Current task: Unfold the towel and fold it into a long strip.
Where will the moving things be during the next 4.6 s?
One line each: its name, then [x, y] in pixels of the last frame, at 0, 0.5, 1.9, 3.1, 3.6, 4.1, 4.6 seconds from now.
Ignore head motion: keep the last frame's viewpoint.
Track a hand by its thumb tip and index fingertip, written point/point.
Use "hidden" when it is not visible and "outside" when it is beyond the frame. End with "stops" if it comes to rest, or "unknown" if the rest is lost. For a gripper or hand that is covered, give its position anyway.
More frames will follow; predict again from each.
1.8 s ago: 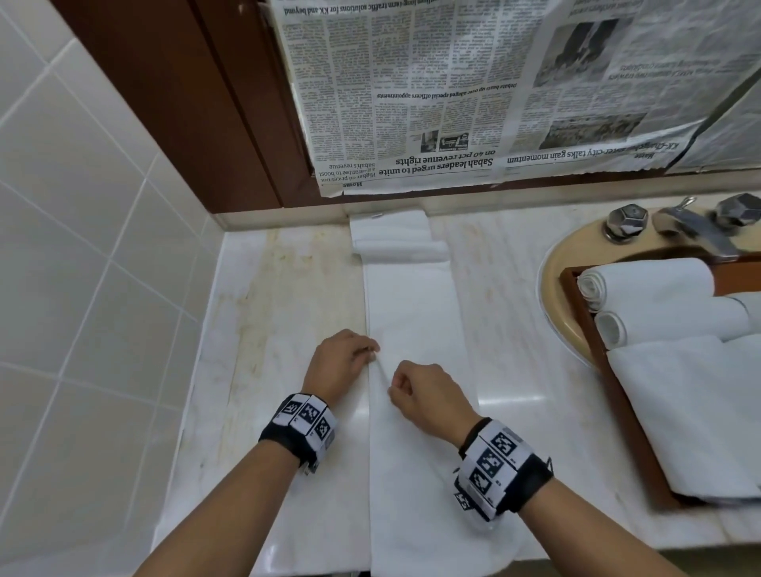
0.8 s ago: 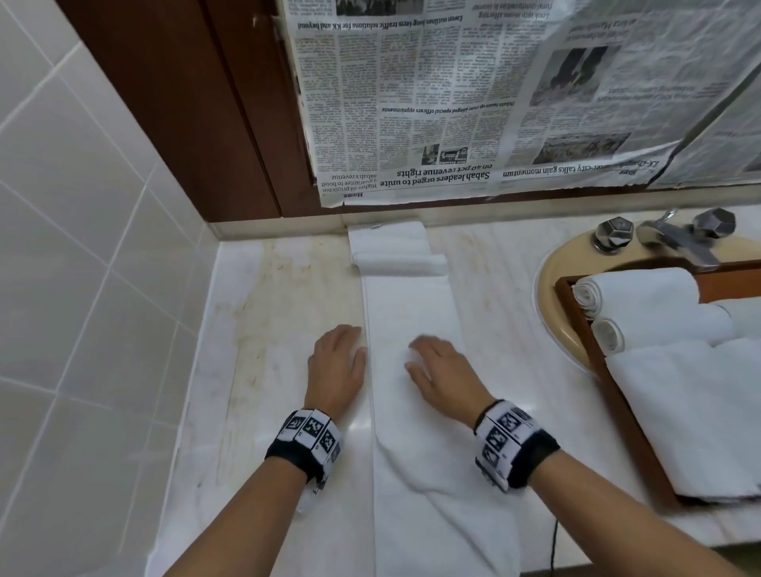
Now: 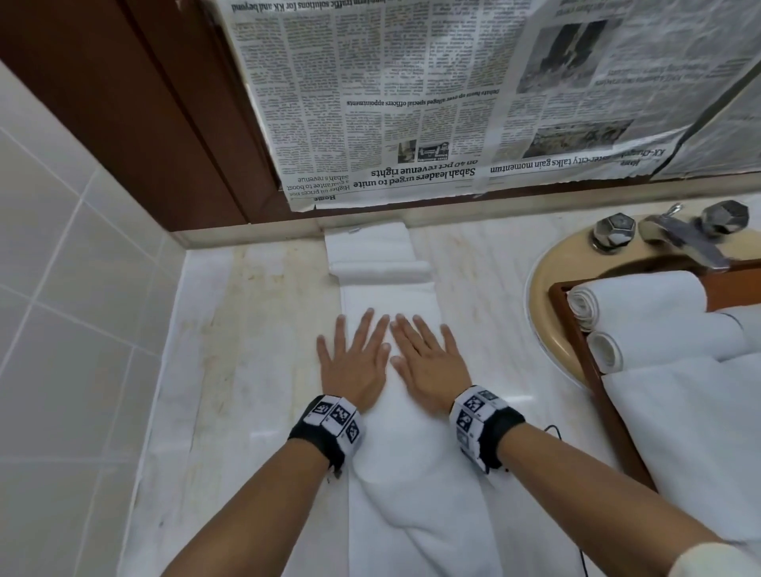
white towel: [402, 393] [402, 401] [410, 379] [408, 404] [408, 396] stops
left hand: [384, 344]/[382, 314] [380, 395]/[376, 361] [379, 403]/[381, 385] [360, 479]/[370, 456] [384, 442]/[377, 406] [381, 426]/[372, 388] [383, 440]/[373, 400]
right hand: [399, 353]/[398, 320] [409, 395]/[407, 357] [439, 394]/[445, 385] [386, 555]/[385, 537] [410, 457]/[404, 427] [460, 414]/[462, 376] [453, 440]/[455, 394]

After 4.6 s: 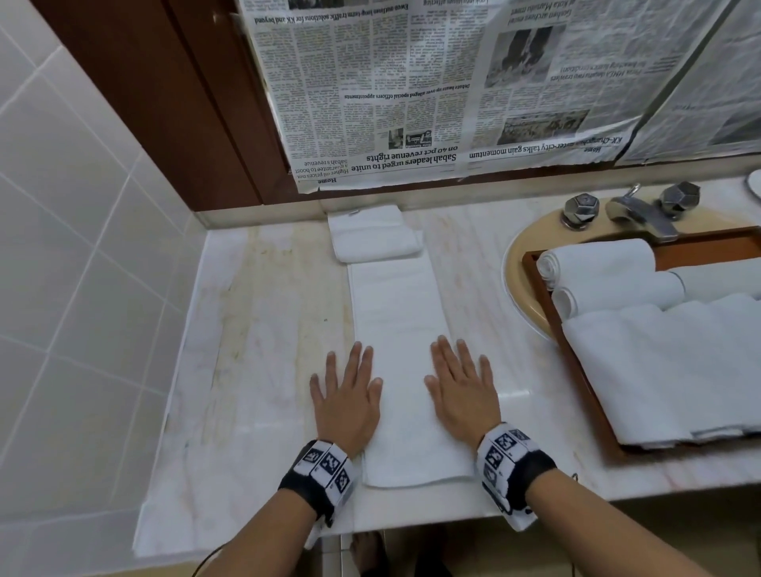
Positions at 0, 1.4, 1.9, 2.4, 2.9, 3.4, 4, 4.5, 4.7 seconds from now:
white towel: [400, 339] [406, 358] [408, 360] [409, 355] [405, 350] [407, 356] stops
left hand: [374, 378]/[366, 346] [394, 481]/[392, 468] [398, 455]/[392, 443] [406, 497]/[397, 482] [380, 436]/[380, 430] [385, 480]/[393, 451] [396, 439]/[398, 421] [403, 429]/[396, 426] [415, 449]/[408, 427]
right hand: [433, 376]/[437, 343] [460, 458]/[452, 449] [464, 450]/[460, 446] [458, 480]/[464, 474] [448, 457]/[446, 442] [457, 430]/[457, 441] [446, 434]/[440, 423] [449, 472]/[446, 446] [443, 441]/[437, 422]

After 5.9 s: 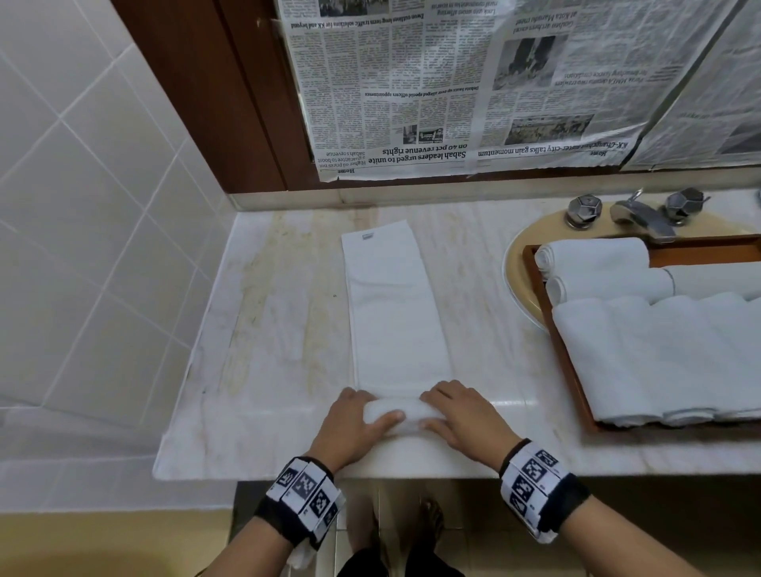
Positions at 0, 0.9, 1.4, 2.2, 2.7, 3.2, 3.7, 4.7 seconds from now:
white towel: [397, 339] [397, 335] [393, 333] [392, 336] [396, 343] [400, 349] [396, 347] [396, 355]
left hand: [401, 413]/[380, 399] [406, 412]/[386, 366] [404, 399]/[367, 371] [385, 365]/[363, 377] [387, 393]/[379, 362] [393, 384]/[384, 357] [397, 392]/[381, 346] [395, 374]/[384, 356]
right hand: [419, 423]/[421, 399] [413, 395]/[416, 382] [422, 379]/[420, 369] [405, 389]/[415, 369] [410, 366]/[421, 367] [410, 372]/[417, 372] [408, 374]/[414, 362] [414, 392]/[422, 341]

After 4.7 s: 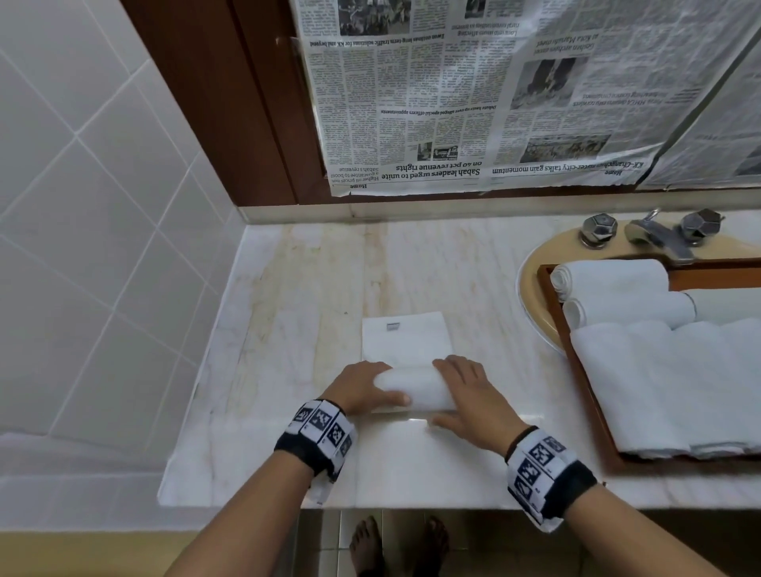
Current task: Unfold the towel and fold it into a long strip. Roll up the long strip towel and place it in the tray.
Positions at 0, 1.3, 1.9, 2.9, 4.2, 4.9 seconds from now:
white towel: [410, 378] [408, 391] [411, 399] [675, 295] [746, 275] [720, 279]
left hand: [410, 399]/[398, 379] [409, 412]/[402, 377] [401, 403]/[385, 387] [656, 279]/[637, 273] [730, 288]/[682, 277] [705, 290]/[665, 281]
right hand: [429, 417]/[437, 363] [440, 429]/[435, 375] [437, 417]/[441, 396] [708, 318]/[687, 277] outside/[742, 265] [736, 292]/[715, 268]

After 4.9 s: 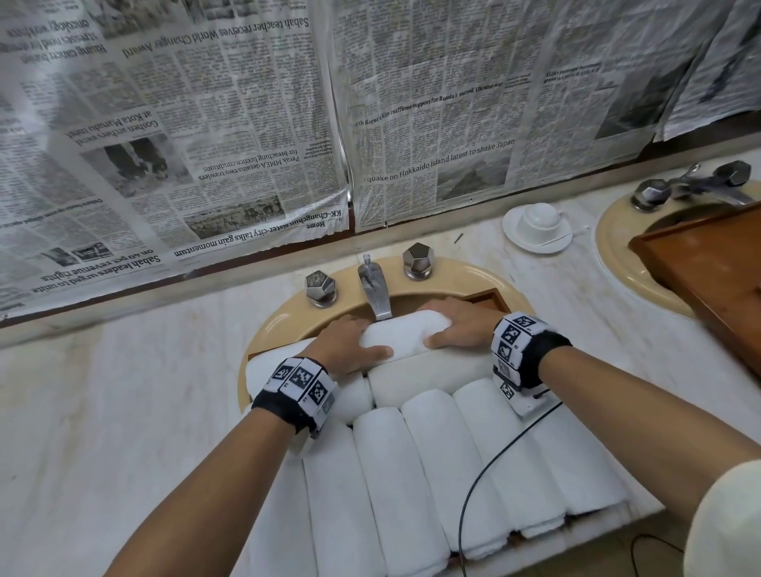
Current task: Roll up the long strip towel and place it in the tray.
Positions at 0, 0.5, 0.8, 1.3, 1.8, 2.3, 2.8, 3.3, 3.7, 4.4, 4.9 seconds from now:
white towel: [405, 334] [404, 335] [407, 333] [408, 336] [408, 336] [408, 336] [411, 337] [369, 369] [192, 417] [1, 446] outside
wooden tray of rolled towels: [422, 428] [422, 428] [422, 428] [422, 428] [422, 428] [422, 428] [407, 418] [366, 460] [193, 524] outside outside
left hand: [391, 352]/[373, 339] [393, 356]/[376, 335] [395, 357]/[376, 339] [332, 387]/[310, 351] [320, 476]/[295, 418] [301, 521]/[249, 483] [312, 512]/[283, 483] outside/[213, 550] outside outside outside
right hand: [426, 343]/[417, 313] [415, 348]/[420, 312] [419, 342]/[430, 305] [482, 345]/[498, 305] [492, 428]/[510, 385] [527, 432]/[552, 397] [533, 435]/[550, 413] [505, 492]/[516, 446] [320, 552]/[362, 482] [104, 557]/[177, 493] [75, 560]/[162, 500]

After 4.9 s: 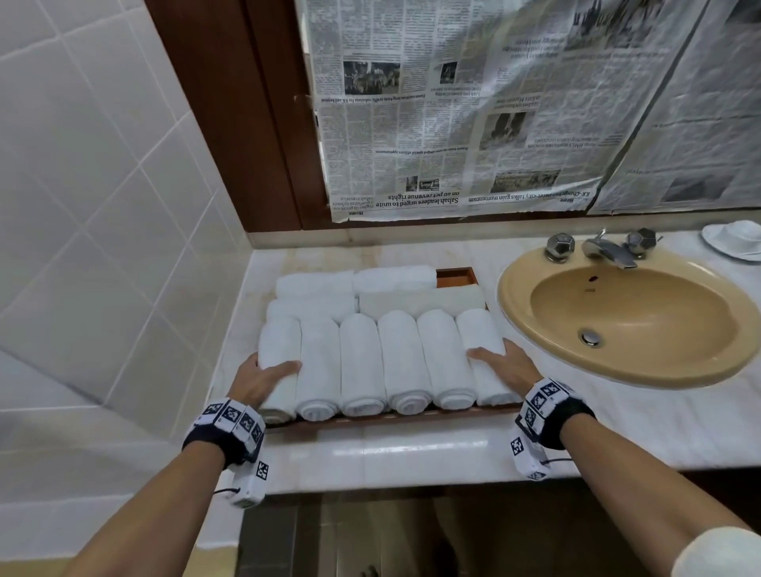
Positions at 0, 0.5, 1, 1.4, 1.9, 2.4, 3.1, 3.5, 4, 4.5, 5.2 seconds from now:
white towel: [395, 280] [393, 279] [394, 276] [395, 275] [395, 275] [395, 275] [395, 275] [394, 276] [360, 276] [336, 286] [331, 287]
wooden tray of rolled towels: [378, 339] [377, 337] [379, 333] [378, 334] [378, 334] [378, 334] [378, 334] [377, 334] [361, 337] [353, 349] [353, 353]
left hand: [299, 366]/[280, 359] [303, 364]/[282, 358] [309, 353]/[286, 352] [300, 368]/[282, 354] [316, 352]/[281, 335] [359, 380]/[339, 335] [306, 366]/[284, 345] [311, 376]/[278, 346] [323, 408]/[273, 382] [297, 426]/[262, 414] [277, 407]/[264, 392]
right hand: [467, 348]/[482, 346] [462, 347]/[481, 346] [466, 340]/[485, 346] [470, 366]/[500, 344] [454, 346]/[477, 322] [408, 365]/[423, 330] [464, 356]/[491, 332] [456, 371]/[489, 349] [450, 342]/[463, 322] [456, 317]/[473, 306] [395, 405]/[440, 369]

